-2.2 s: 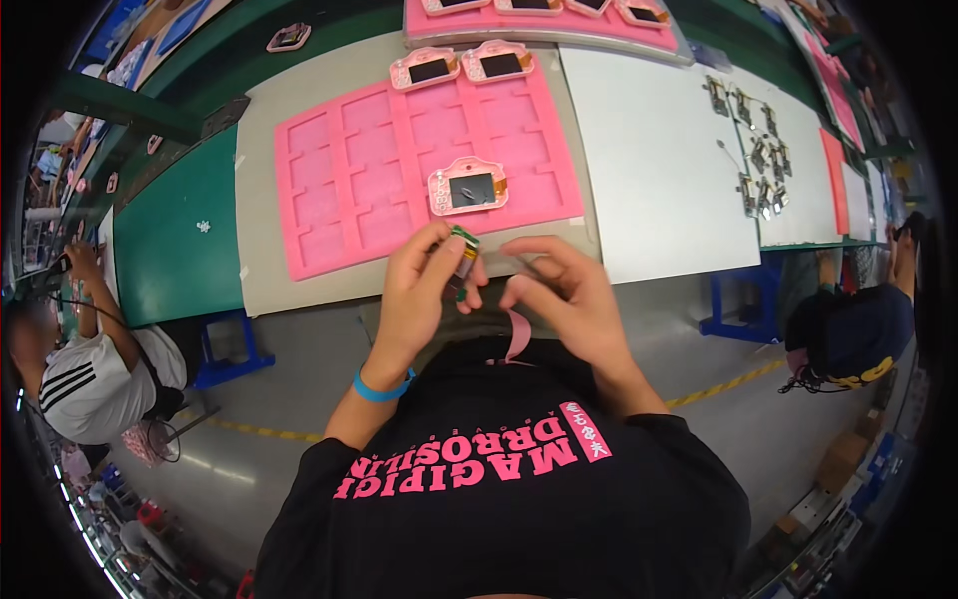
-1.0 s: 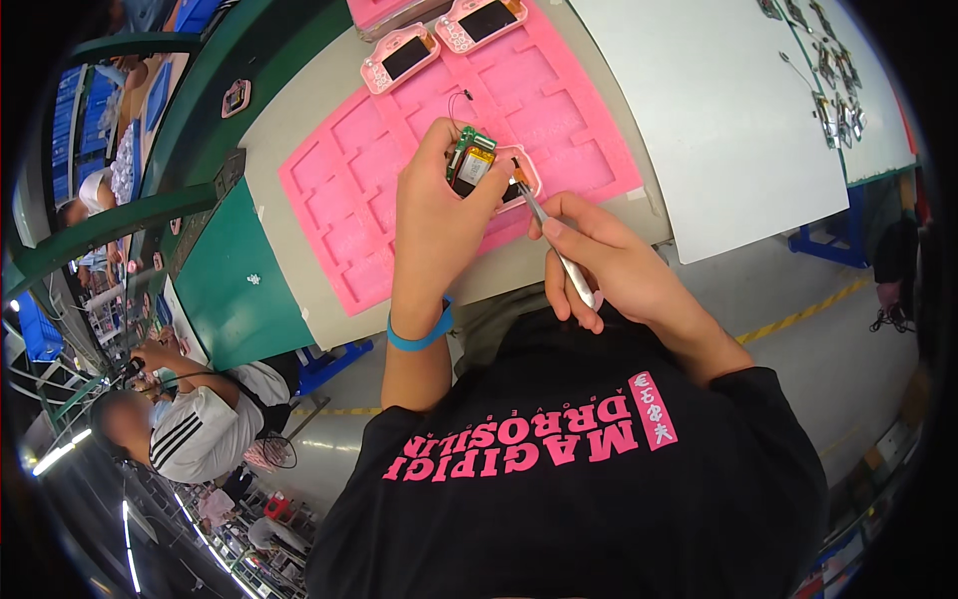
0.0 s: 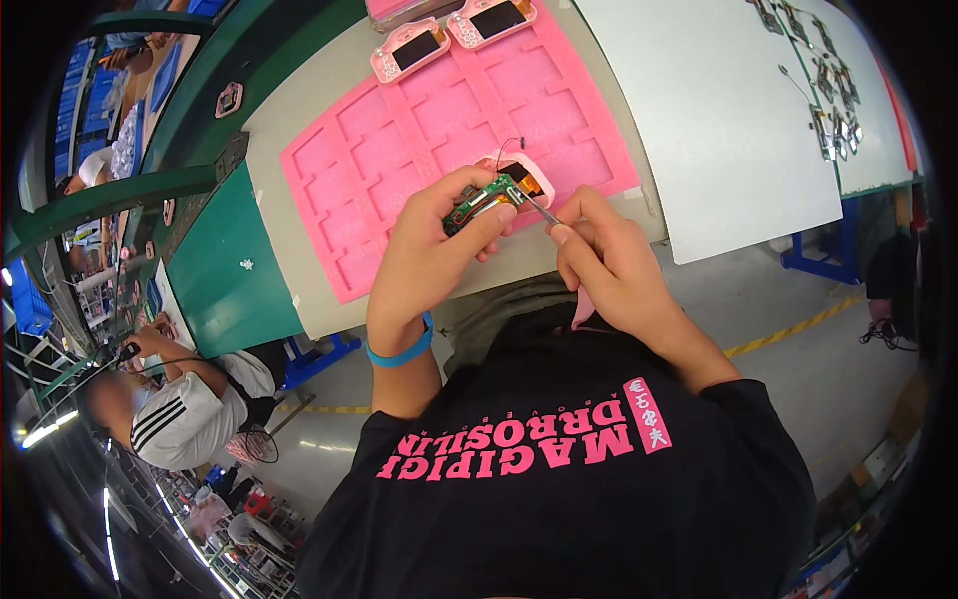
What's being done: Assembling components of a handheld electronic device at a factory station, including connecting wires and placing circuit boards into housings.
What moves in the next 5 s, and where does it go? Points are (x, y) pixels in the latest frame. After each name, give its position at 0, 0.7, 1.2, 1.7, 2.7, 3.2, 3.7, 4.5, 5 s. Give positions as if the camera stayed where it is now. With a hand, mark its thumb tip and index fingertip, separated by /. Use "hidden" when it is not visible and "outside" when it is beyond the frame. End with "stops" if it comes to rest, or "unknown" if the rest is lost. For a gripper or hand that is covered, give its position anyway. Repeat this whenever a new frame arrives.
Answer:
pink device housing with screen: (519, 181) (519, 181) (511, 171) (525, 169) (413, 155) (219, 111) stops
pink device housing with screen: (410, 51) (410, 51) (410, 51) (410, 51) (410, 51) (410, 51) (435, 63) (446, 206) (446, 206)
green circuit board with battery: (482, 204) (502, 189) (502, 193) (534, 172) (453, 155) (296, 31) (296, 31) hidden hidden
green circuit board with battery: hidden hidden hidden hidden hidden hidden hidden (645, 241) (418, 274)
metal tweezers: (545, 214) (577, 215) (570, 192) (563, 170) (634, 164) (777, 147) hidden hidden (599, 253)
left hand: (502, 216)/(505, 188) (520, 180)/(528, 178) (433, 167)/(478, 145) (512, 199)/(506, 128) (440, 193)/(401, 140) (379, 67)/(373, 45) (441, 78)/(441, 75) (592, 304)/(595, 249) (435, 261)/(461, 263)
right hand: (561, 235)/(563, 242) (596, 235)/(598, 233) (540, 207)/(532, 176) (560, 188)/(547, 160) (591, 175)/(598, 159) (750, 134)/(750, 130) (810, 114)/(827, 119) (651, 256)/(661, 239) (568, 281)/(545, 260)

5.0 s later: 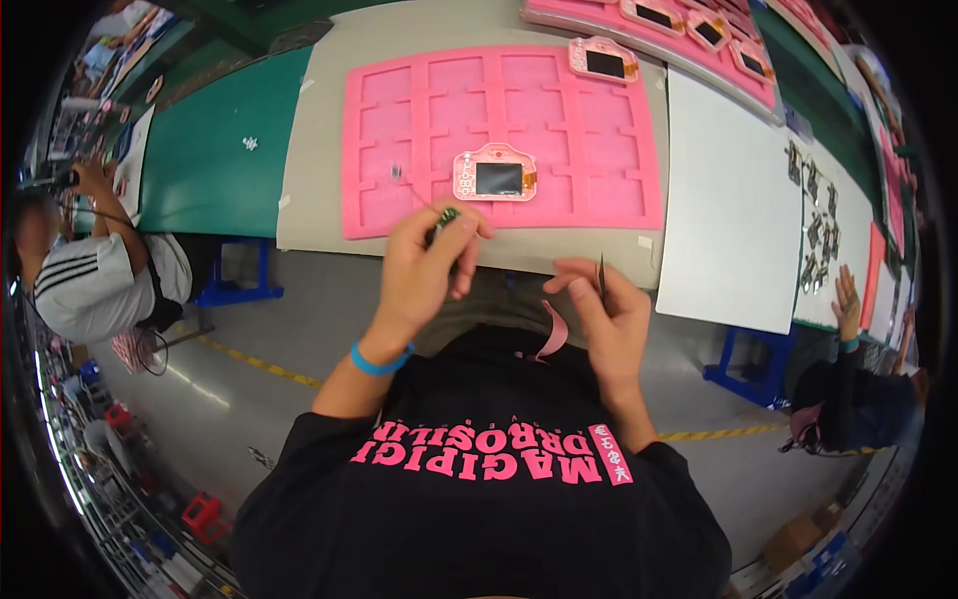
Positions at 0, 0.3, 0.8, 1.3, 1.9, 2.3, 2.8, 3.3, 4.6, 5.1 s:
pink device housing with screen: (495, 175) (495, 175) (495, 175) (495, 175) (495, 175) (495, 175) (495, 175) (495, 175) outside outside
green circuit board with battery: (443, 225) (509, 158) (510, 142) (475, 155) (480, 174) (478, 174) (487, 178) (499, 193) outside outside
metal tweezers: (602, 279) (567, 264) (527, 247) (520, 221) (512, 221) (510, 221) (513, 231) (518, 229) (607, 219) (808, 288)
left hand: (467, 221)/(487, 234) (517, 177)/(514, 184) (512, 173)/(515, 162) (482, 186)/(490, 174) (484, 197)/(498, 199) (484, 198)/(497, 202) (497, 202)/(504, 208) (498, 168)/(509, 201) (423, 14)/outside (567, 79)/(577, 69)
right hand: (566, 292)/(552, 267) (573, 264)/(541, 262) (531, 232)/(507, 240) (530, 236)/(510, 244) (521, 248)/(520, 245) (515, 251)/(519, 247) (524, 258)/(526, 252) (517, 219)/(509, 186) (584, 217)/(593, 197) (804, 287)/(806, 291)

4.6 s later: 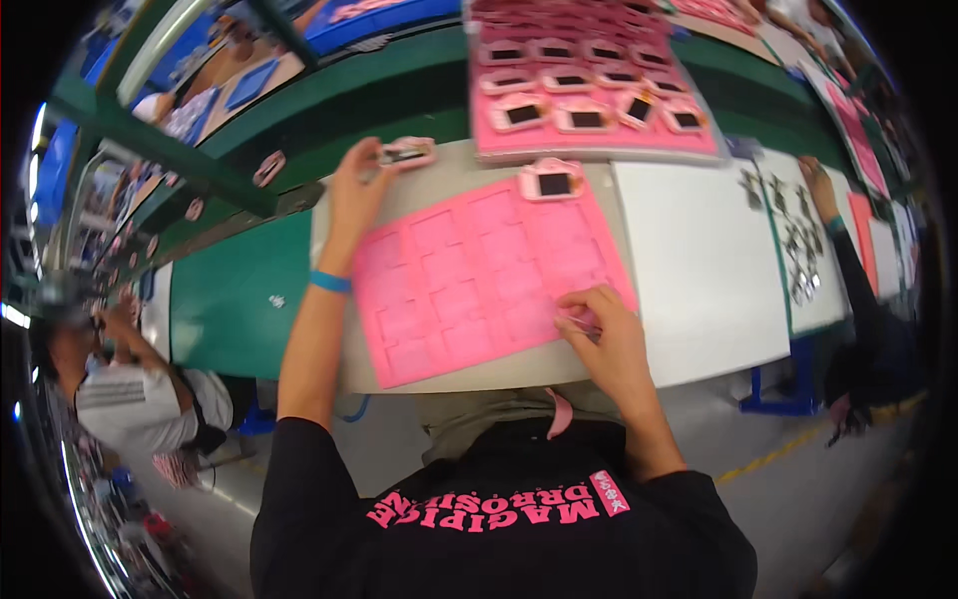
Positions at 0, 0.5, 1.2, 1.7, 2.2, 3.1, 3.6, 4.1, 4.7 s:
pink device housing with screen: (551, 181) (543, 180) (538, 307) stops
green circuit board with battery: (403, 154) (387, 130) (387, 130) (387, 130) hidden hidden hidden hidden hidden
green circuit board with battery: hidden (795, 285) (647, 357) (485, 348) (544, 293) (536, 287) (522, 311) (524, 314) (537, 307)
metal tweezers: (581, 322) (796, 289) (702, 349) (578, 405) (567, 380) (552, 352) (540, 337) (545, 339) (572, 333)
left hand: (389, 173)/(377, 142) (521, 205)/(526, 193) (557, 417)/(565, 382) (478, 332)/(496, 343) (536, 298)/(534, 294) (532, 303)/(529, 286) (515, 329)/(522, 318) (521, 329)/(528, 322) (540, 310)/(544, 312)
right hand: (561, 327)/(564, 307) (792, 291)/(796, 293) (641, 371)/(649, 359) (557, 419)/(538, 390) (573, 367)/(551, 374) (554, 347)/(540, 360) (549, 358)/(535, 353) (557, 356)/(544, 347) (574, 361)/(559, 346)

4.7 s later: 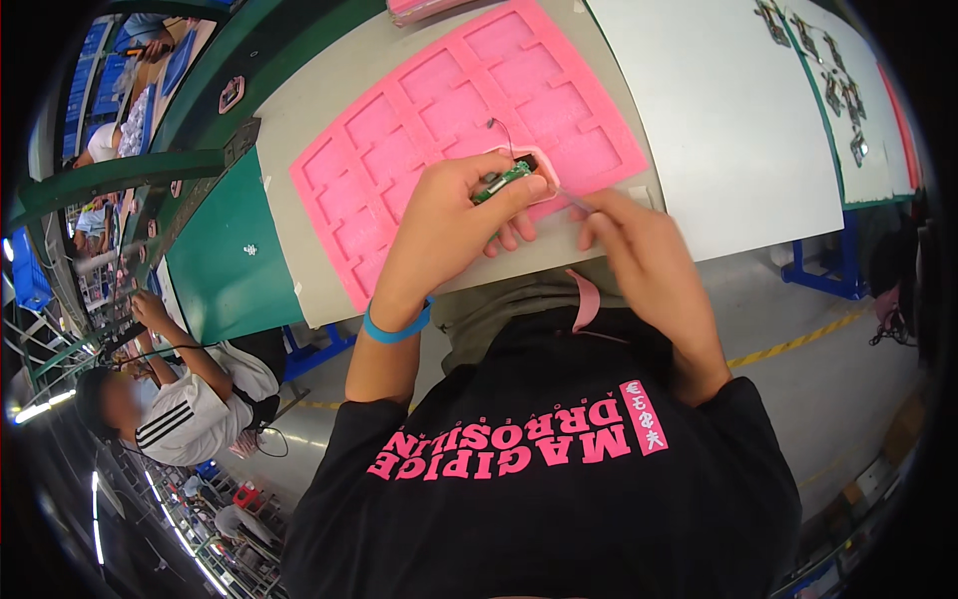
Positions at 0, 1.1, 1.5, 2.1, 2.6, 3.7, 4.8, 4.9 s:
pink device housing with screen: (530, 172) (501, 177) (500, 179) (495, 177) (359, 169) (296, 27) stops
green circuit board with battery: (503, 180) (481, 191) (480, 196) (478, 189) (355, 171) (296, 27) stops
metal tweezers: (578, 205) (532, 181) (537, 184) (540, 177) (584, 172) (768, 12) (905, 193) (898, 165)
left hand: (524, 181)/(534, 183) (479, 209)/(473, 154) (498, 204)/(483, 155) (509, 206)/(485, 158) (352, 202)/(333, 165) (456, 262)/(447, 215) (339, 211)/(350, 200) (338, 195)/(350, 184)
right hand: (585, 241)/(562, 224) (548, 181)/(509, 163) (551, 181)/(516, 167) (554, 180)/(516, 163) (592, 176)/(584, 146) (749, 5)/(757, 14) unknown

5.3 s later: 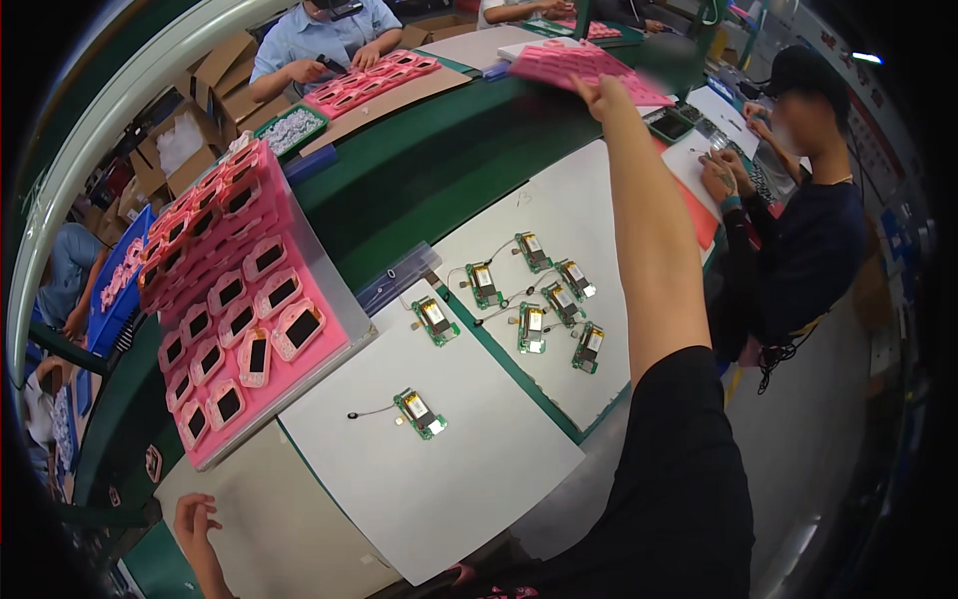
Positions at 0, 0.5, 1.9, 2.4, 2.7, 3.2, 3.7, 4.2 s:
green circuit board with battery: hidden hidden hidden hidden (461, 428) (479, 358) outside outside
metal tweezers: (524, 248) (380, 203) hidden hidden (359, 483) (366, 527) (374, 566) outside
pink foam tray: (572, 69) (505, 110) (505, 110) (505, 110) (505, 110) (505, 110) (505, 110) hidden
pink foam tray filled with housings: (242, 341) (242, 341) (234, 485) (265, 547) stops
left hand: (200, 508)/(205, 501) (177, 453)/(188, 444) (180, 530)/(180, 505) (219, 581)/(214, 562) (221, 580)/(216, 565) (220, 591)/(215, 582) outside/(392, 586) outside/(378, 591)
right hand: (565, 81)/(556, 82) (375, 226)/(371, 238) (298, 416)/(304, 420) (325, 505)/(326, 504) (357, 499)/(362, 496) (484, 352)/(498, 344) (398, 565)/(401, 554) outside

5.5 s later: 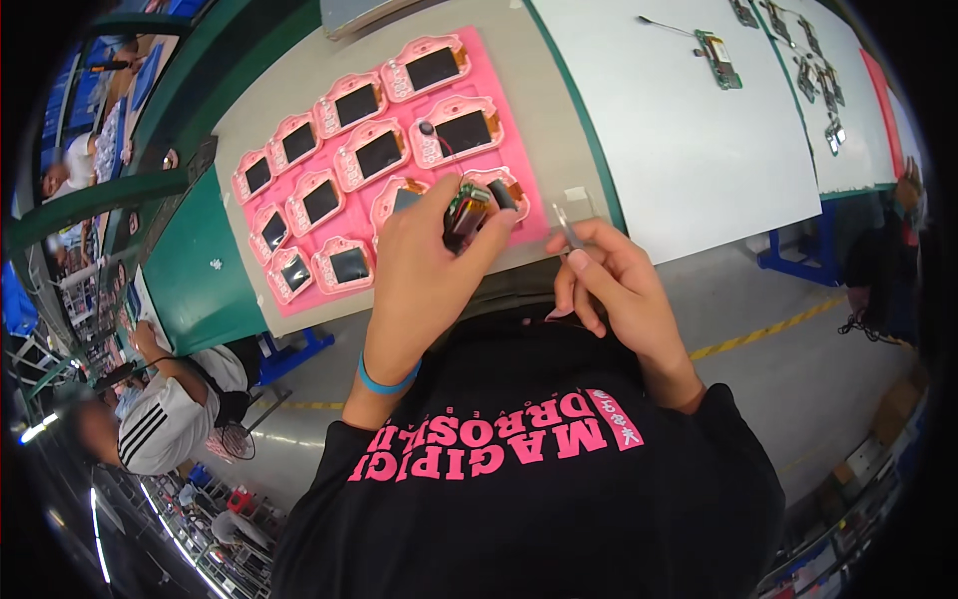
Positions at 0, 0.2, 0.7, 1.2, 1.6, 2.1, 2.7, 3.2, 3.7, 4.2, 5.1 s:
green circuit board with battery: (469, 211) (480, 176) (467, 186) (464, 188) (468, 188) (456, 232) (470, 240) (472, 243) (476, 249) (479, 251) (491, 233)
metal tweezers: (567, 229) (535, 243) (530, 240) (541, 278) (540, 276) (523, 249) (528, 257) (530, 259) (535, 260) (535, 266) (547, 218)
left hand: (492, 219)/(480, 225) (485, 197)/(468, 189) (474, 200)/(465, 184) (483, 211)/(482, 189) (487, 210)/(486, 185) (471, 243)/(472, 216) (490, 258)/(496, 236) (494, 259)/(500, 243) (498, 260)/(504, 237) (501, 259)/(506, 247) (473, 216)/(477, 189)
right hand: (574, 255)/(548, 246) (546, 264)/(528, 254) (540, 253)/(519, 261) (538, 257)/(524, 287) (531, 255)/(522, 282) (530, 273)/(525, 288) (541, 285)/(548, 287) (547, 284)/(549, 291) (547, 287)/(556, 293) (552, 290)/(555, 295) (548, 221)/(534, 208)

